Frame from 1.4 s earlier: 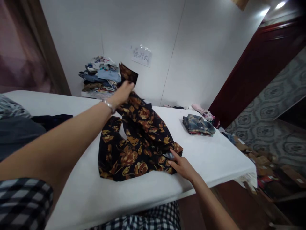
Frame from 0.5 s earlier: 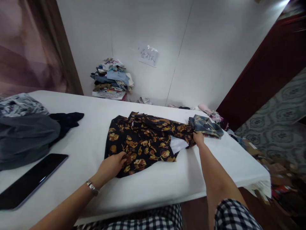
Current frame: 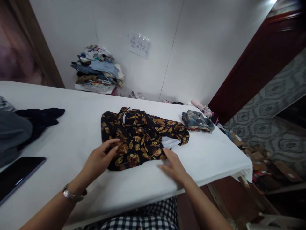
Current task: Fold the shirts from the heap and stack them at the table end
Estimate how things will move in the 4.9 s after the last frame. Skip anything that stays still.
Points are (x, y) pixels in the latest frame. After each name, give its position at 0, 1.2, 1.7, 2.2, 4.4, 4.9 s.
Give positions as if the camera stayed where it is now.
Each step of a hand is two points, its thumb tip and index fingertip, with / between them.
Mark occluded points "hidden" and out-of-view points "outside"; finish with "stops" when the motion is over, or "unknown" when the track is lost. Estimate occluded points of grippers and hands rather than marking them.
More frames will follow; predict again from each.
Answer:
black shirt with gold floral print: (140, 137) (142, 150) (139, 148) (146, 140) (137, 116) (129, 90)
left hand: (117, 146)/(118, 140) (131, 121)/(128, 120) (126, 119)/(123, 119) unknown
right hand: (161, 164)/(162, 149) (177, 166)/(175, 165) (181, 163)/(178, 161) (190, 144)/(189, 143) (191, 101)/(187, 103) (203, 87)/(201, 86)

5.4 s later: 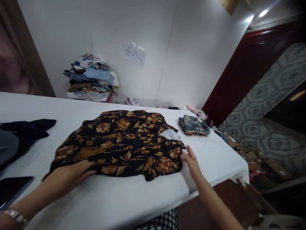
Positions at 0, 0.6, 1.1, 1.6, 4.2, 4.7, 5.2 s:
black shirt with gold floral print: (127, 143) (128, 136) (123, 136) (123, 134) hidden (129, 133) (131, 134)
left hand: (93, 171)/(97, 164) (83, 157)/(89, 151) (145, 167)/(143, 166) (166, 156)/(162, 153) unknown
right hand: (184, 151)/(187, 145) (182, 142)/(180, 137) (171, 145)/(172, 138) (178, 144)/(175, 144) unknown

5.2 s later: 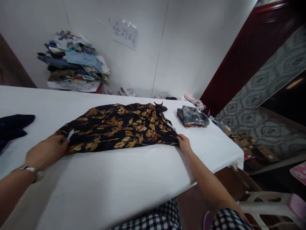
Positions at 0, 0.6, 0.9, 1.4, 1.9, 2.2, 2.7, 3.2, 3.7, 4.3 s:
black shirt with gold floral print: (125, 128) (135, 140) (138, 140) (139, 140) (137, 140) (136, 139) (135, 138) (134, 136) (134, 136) (132, 138)
right hand: (178, 136)/(177, 136) (192, 140)/(188, 137) (164, 142)/(160, 141) (163, 142)/(159, 141) (162, 140)/(159, 135) (172, 140)/(170, 135) (174, 137)/(175, 136) (175, 127)/(173, 129) (173, 130)/(172, 131) (163, 145)/(163, 137)

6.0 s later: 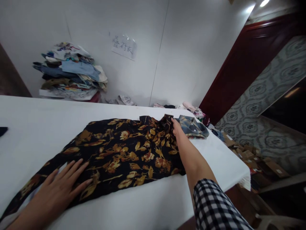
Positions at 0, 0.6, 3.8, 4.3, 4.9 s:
black shirt with gold floral print: (120, 153) (115, 155) (116, 155) (115, 155) (118, 162)
left hand: (72, 192)/(89, 181) (87, 180)/(94, 168) unknown
right hand: (169, 118)/(168, 118) (133, 190)/(131, 174) (167, 176)/(164, 168) (182, 178)/(178, 170) (164, 170)/(162, 158)

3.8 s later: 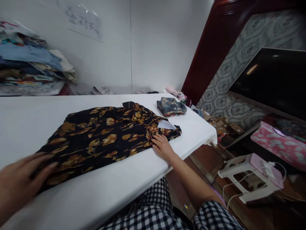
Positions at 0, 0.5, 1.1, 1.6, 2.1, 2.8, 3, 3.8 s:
black shirt with gold floral print: (105, 137) (104, 138) (108, 141) (112, 141) (112, 142) (115, 142) (115, 143) (107, 148)
right hand: (154, 145)/(151, 140) (166, 145)/(163, 140) (150, 139)/(147, 132) (142, 146)/(142, 137) (125, 150)/(124, 140) (124, 150)/(124, 140) unknown

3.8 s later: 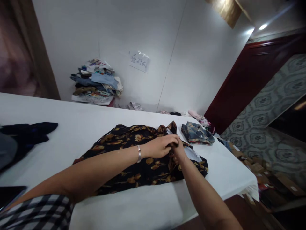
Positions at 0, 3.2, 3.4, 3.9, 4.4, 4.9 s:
black shirt with gold floral print: (139, 163) (137, 165) (135, 165) (130, 165) (132, 161) (130, 162)
left hand: (167, 144)/(176, 142) (103, 135)/(116, 140) (94, 139)/(107, 144) (103, 152)/(103, 149) (112, 141)/(114, 142) (102, 150)/(102, 145)
right hand: (169, 139)/(169, 134) (139, 124)/(136, 113) (146, 127)/(142, 117) (178, 147)/(172, 142) (184, 142)/(180, 140) (178, 140)/(176, 140)

